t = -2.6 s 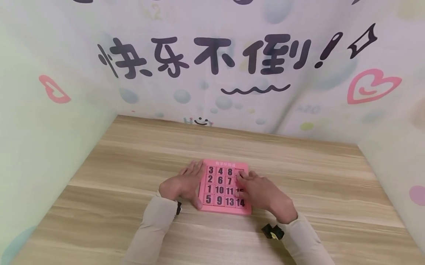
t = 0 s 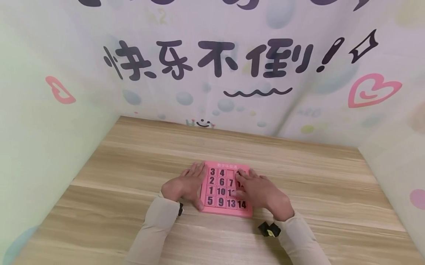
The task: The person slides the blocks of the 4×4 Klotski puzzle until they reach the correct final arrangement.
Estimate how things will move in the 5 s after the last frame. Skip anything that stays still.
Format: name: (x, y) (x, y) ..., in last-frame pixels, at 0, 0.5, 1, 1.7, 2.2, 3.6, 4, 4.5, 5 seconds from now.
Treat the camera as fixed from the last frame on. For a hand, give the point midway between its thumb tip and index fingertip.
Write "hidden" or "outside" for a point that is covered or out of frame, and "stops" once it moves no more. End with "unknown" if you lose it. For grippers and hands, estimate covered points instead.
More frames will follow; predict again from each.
pink number 4 tile: (222, 173) (222, 173) (222, 173) (222, 173) (226, 173) hidden (232, 173) hidden hidden

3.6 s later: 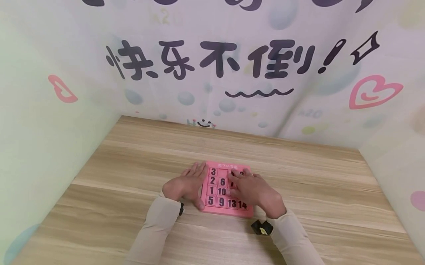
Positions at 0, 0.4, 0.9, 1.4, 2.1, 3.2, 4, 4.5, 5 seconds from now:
pink number 3 tile: (213, 172) (213, 172) (213, 172) hidden hidden (222, 172) stops

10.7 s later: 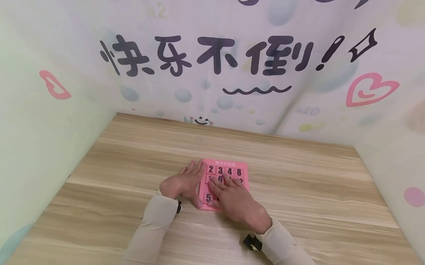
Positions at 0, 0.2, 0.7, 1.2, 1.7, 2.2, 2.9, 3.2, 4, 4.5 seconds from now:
pink number 5 tile: (209, 197) (209, 197) (209, 197) (209, 197) (209, 198) (209, 197) (209, 194) (209, 193) (210, 187) (210, 187)
right hand: (209, 191) (209, 191) (209, 191) (206, 201) (205, 214) (205, 214) (205, 209) (205, 207) (206, 201) (209, 203)

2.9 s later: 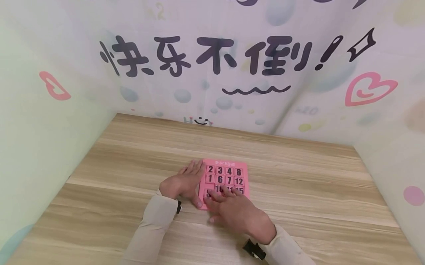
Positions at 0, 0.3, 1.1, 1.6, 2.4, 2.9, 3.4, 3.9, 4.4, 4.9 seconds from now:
pink number 9 tile: hidden hidden hidden hidden (219, 198) (217, 198) (214, 197) (210, 198) stops
right hand: (205, 209) (205, 207) (205, 201) (209, 203) (217, 214) (215, 213) (212, 213) (208, 213) (208, 213) (220, 209)

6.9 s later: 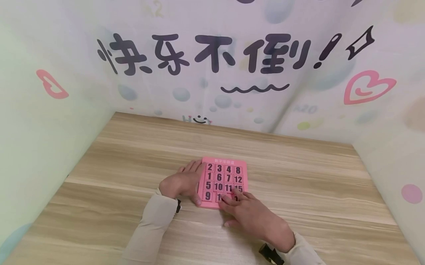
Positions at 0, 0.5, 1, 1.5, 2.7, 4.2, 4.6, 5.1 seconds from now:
pink number 14 tile: (238, 199) (238, 199) (239, 199) (239, 199) (231, 199) stops
right hand: (219, 213) (217, 213) (217, 212) (238, 209) (233, 214) (238, 202) (237, 205) (239, 207)

